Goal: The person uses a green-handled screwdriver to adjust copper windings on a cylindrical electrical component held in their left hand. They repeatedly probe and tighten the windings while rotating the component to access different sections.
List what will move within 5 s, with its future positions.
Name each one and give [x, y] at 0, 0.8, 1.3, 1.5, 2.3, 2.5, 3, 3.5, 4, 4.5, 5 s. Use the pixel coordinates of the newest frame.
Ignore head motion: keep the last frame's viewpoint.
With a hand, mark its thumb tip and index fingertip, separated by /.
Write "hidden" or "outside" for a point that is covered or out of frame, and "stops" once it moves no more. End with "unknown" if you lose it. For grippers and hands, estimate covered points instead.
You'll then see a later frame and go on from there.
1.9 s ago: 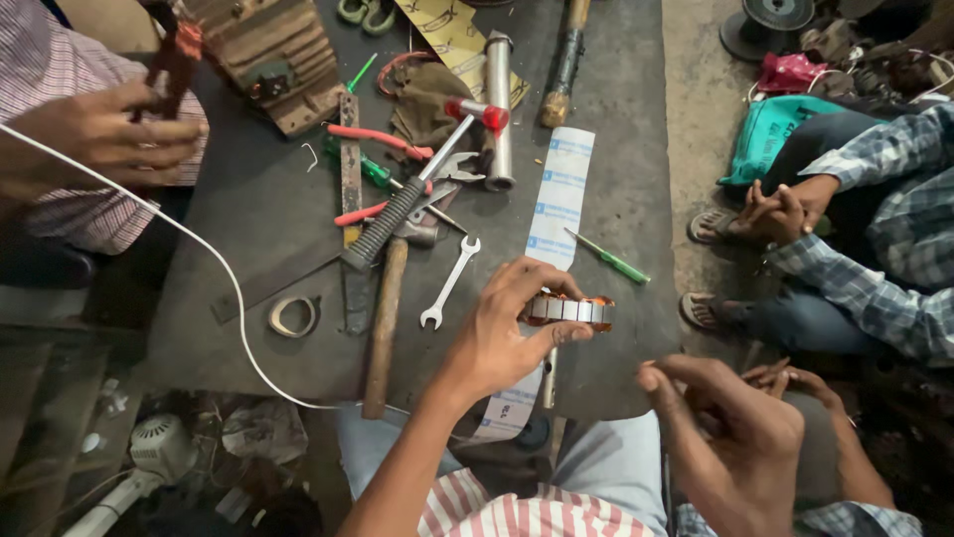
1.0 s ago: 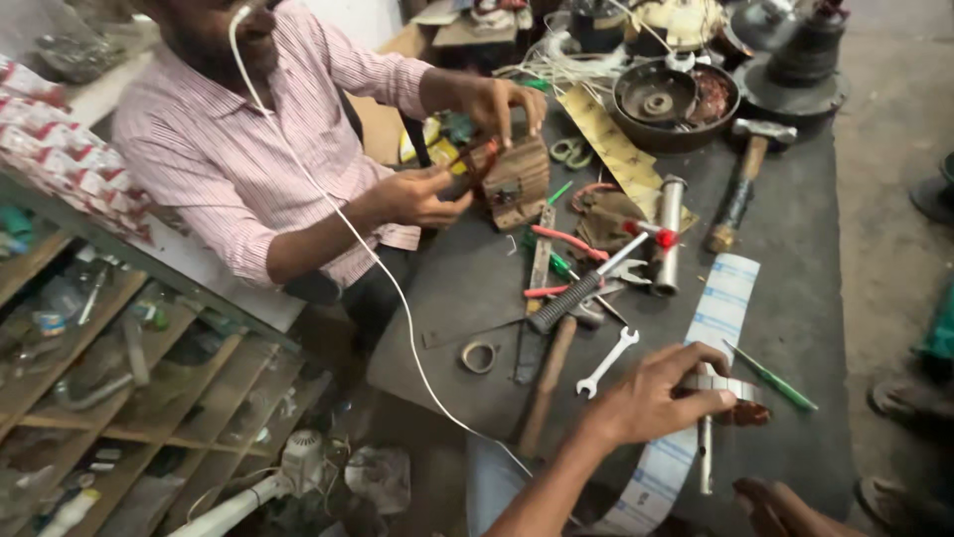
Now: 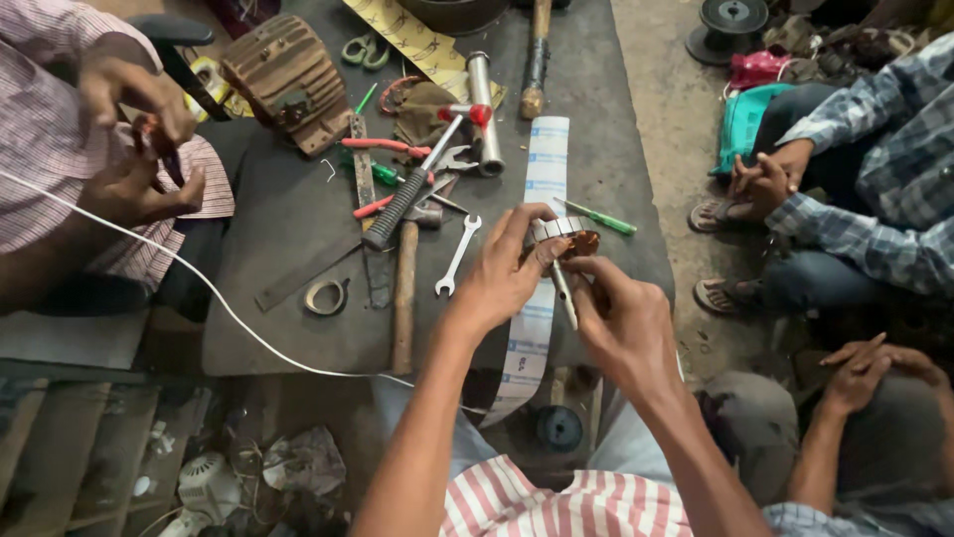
round motor stator with copper windings and metal shaft: [556, 236] [543, 244] [553, 255] [552, 255] [560, 273] [559, 276] [558, 277] [557, 267] [558, 265] [560, 261] [556, 253]
left hand: [561, 240]/[545, 213] [545, 253]/[529, 227] [561, 268]/[546, 237] [560, 271]/[547, 238] [572, 294]/[559, 247] [573, 292]/[551, 240] [571, 299]/[565, 265] [571, 285]/[564, 254] [561, 284]/[558, 249] [565, 277]/[558, 245] [560, 266]/[551, 234]
right hand: [578, 284]/[574, 262] [595, 281]/[597, 270] [610, 246]/[617, 238] [595, 232]/[604, 222] [557, 215]/[568, 204] [549, 199]/[566, 190] [560, 189]/[582, 180] [618, 338]/[628, 323] [591, 377]/[587, 350] [590, 384]/[569, 345] [573, 363]/[570, 347]

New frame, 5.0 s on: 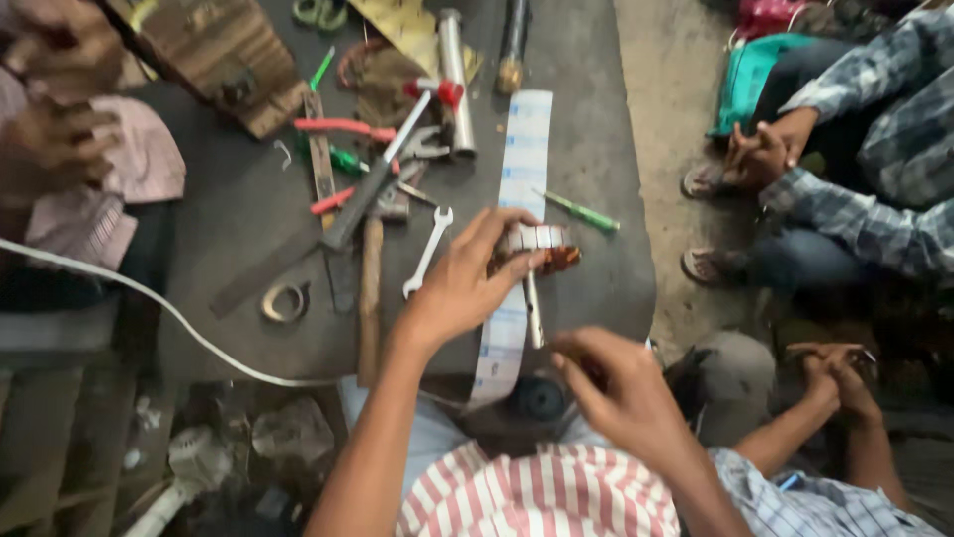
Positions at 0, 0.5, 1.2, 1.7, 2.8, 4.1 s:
right hand: [557, 362]/[554, 343] [540, 297]/[549, 279] [573, 236]/[582, 219] [547, 211]/[552, 198] [532, 220]/[555, 209] [568, 320]/[566, 301]

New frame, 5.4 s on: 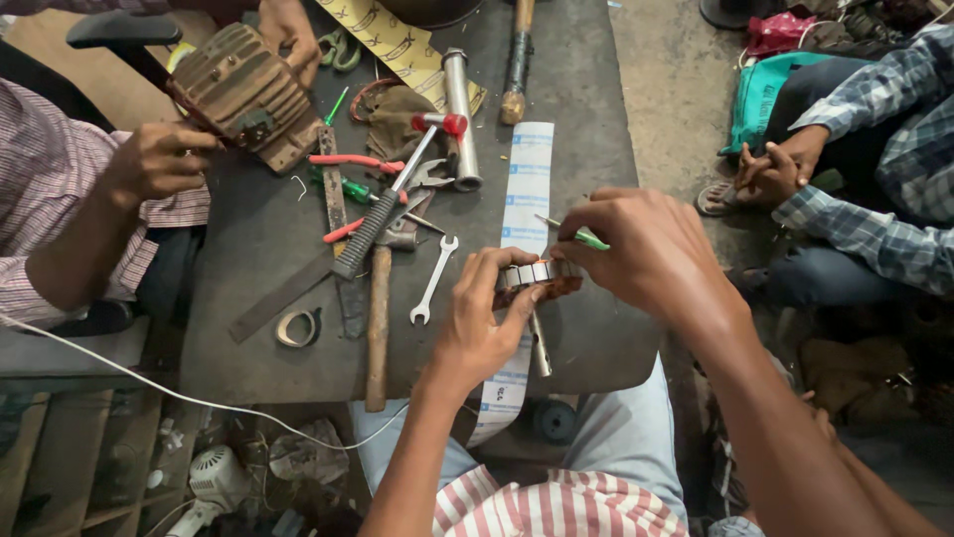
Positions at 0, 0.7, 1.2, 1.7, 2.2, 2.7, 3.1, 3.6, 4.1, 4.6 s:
round motor stator with copper windings and metal shaft: [534, 276] [549, 327] [540, 313] [537, 290] [542, 282] [543, 277] [546, 278] [539, 281] [539, 298] [537, 305]
left hand: [537, 289]/[525, 260] [567, 356]/[563, 290] [561, 336]/[551, 290] [553, 307]/[542, 273] [553, 299]/[541, 264] [553, 288]/[542, 256] [554, 293]/[545, 260] [553, 296]/[542, 262] [555, 322]/[530, 264] [554, 338]/[545, 286]
right hand: [560, 251]/[566, 237] [521, 257]/[550, 249] [565, 284]/[590, 275] [598, 387]/[609, 372] [585, 386]/[578, 361] [625, 345]/[606, 319] [621, 257]/[613, 242] [563, 233]/[553, 223] [550, 252]/[552, 243] [555, 279]/[571, 268]

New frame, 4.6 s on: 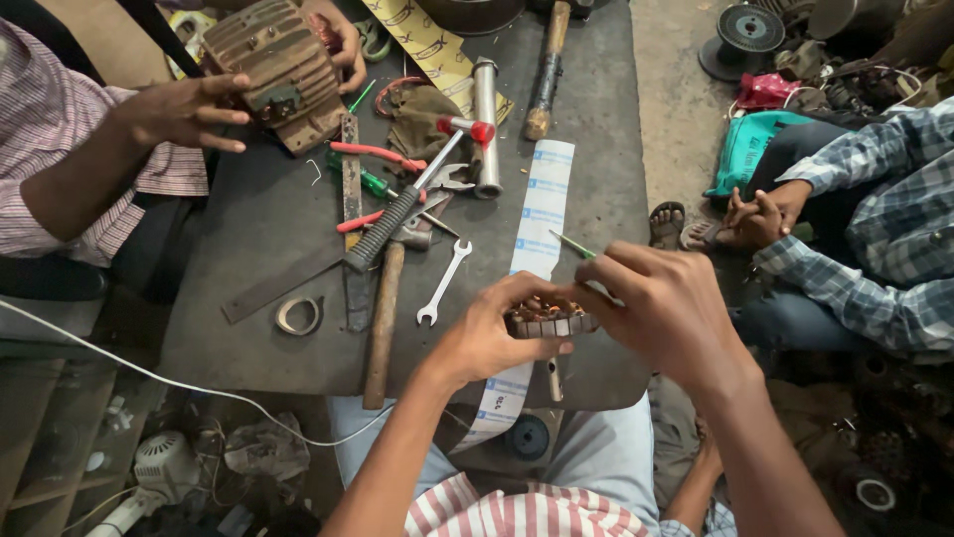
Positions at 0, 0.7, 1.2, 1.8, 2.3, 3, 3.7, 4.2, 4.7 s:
round motor stator with copper windings and metal shaft: [550, 318] [552, 300] [553, 288] [558, 286] [554, 289] [550, 306] [566, 319] [564, 314] [563, 311]
left hand: [567, 351]/[558, 299] [561, 320]/[553, 286] [557, 301]/[547, 270] [571, 300]/[555, 268] [563, 302]/[551, 270] [573, 317]/[562, 261] [584, 333]/[588, 290] [585, 334]/[578, 296] [586, 331]/[575, 296]
right hand: [578, 293]/[595, 284] [589, 362]/[579, 333] [591, 363]/[576, 324] [615, 282]/[624, 271] [579, 268]/[586, 256] [564, 277]/[587, 271] [584, 303]/[604, 300] [610, 344]/[620, 333] [596, 352]/[593, 332]

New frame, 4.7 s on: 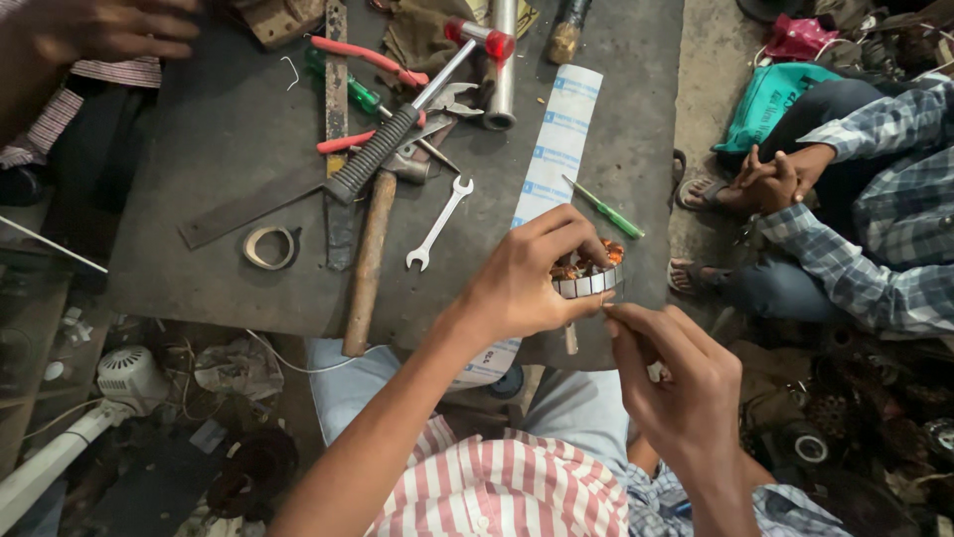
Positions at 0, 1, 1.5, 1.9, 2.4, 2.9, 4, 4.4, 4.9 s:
round motor stator with copper windings and metal shaft: [580, 274] [572, 236] [568, 236] [568, 238] [573, 251] [578, 253] [574, 235] stops
left hand: [603, 300]/[597, 259] [580, 262]/[579, 207] [578, 252]/[573, 210] [580, 259]/[575, 214] [586, 273]/[582, 210] [593, 287]/[593, 219] [591, 265]/[591, 211] [590, 255]/[590, 217] [589, 257]/[588, 217]
right hand: [614, 327]/[615, 306] [610, 310]/[597, 277] [637, 256]/[642, 243] [627, 211]/[633, 200] [605, 199]/[623, 190] [606, 205]/[628, 201] [610, 303]/[603, 276] [636, 283]/[631, 258] [634, 218]/[648, 205]

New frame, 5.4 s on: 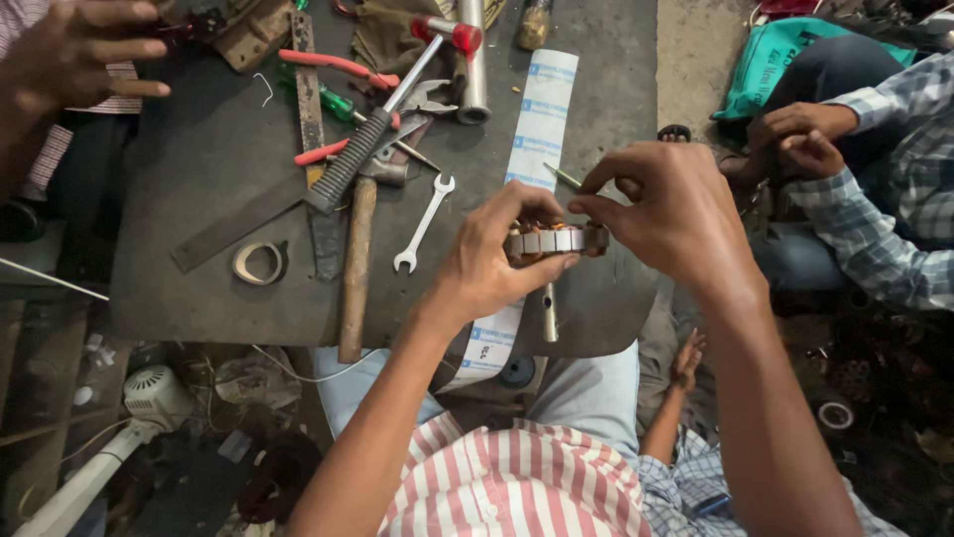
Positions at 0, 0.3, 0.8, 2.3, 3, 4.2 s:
left hand: [568, 262]/[554, 211] [571, 268]/[557, 205] [564, 267]/[560, 213] [563, 278]/[553, 217] [570, 261]/[575, 219] [562, 249]/[561, 213]
right hand: [575, 210]/[586, 187] [573, 205]/[598, 181] [553, 214]/[581, 208] [593, 308]/[573, 275] [572, 333]/[560, 285] [585, 341]/[567, 281]

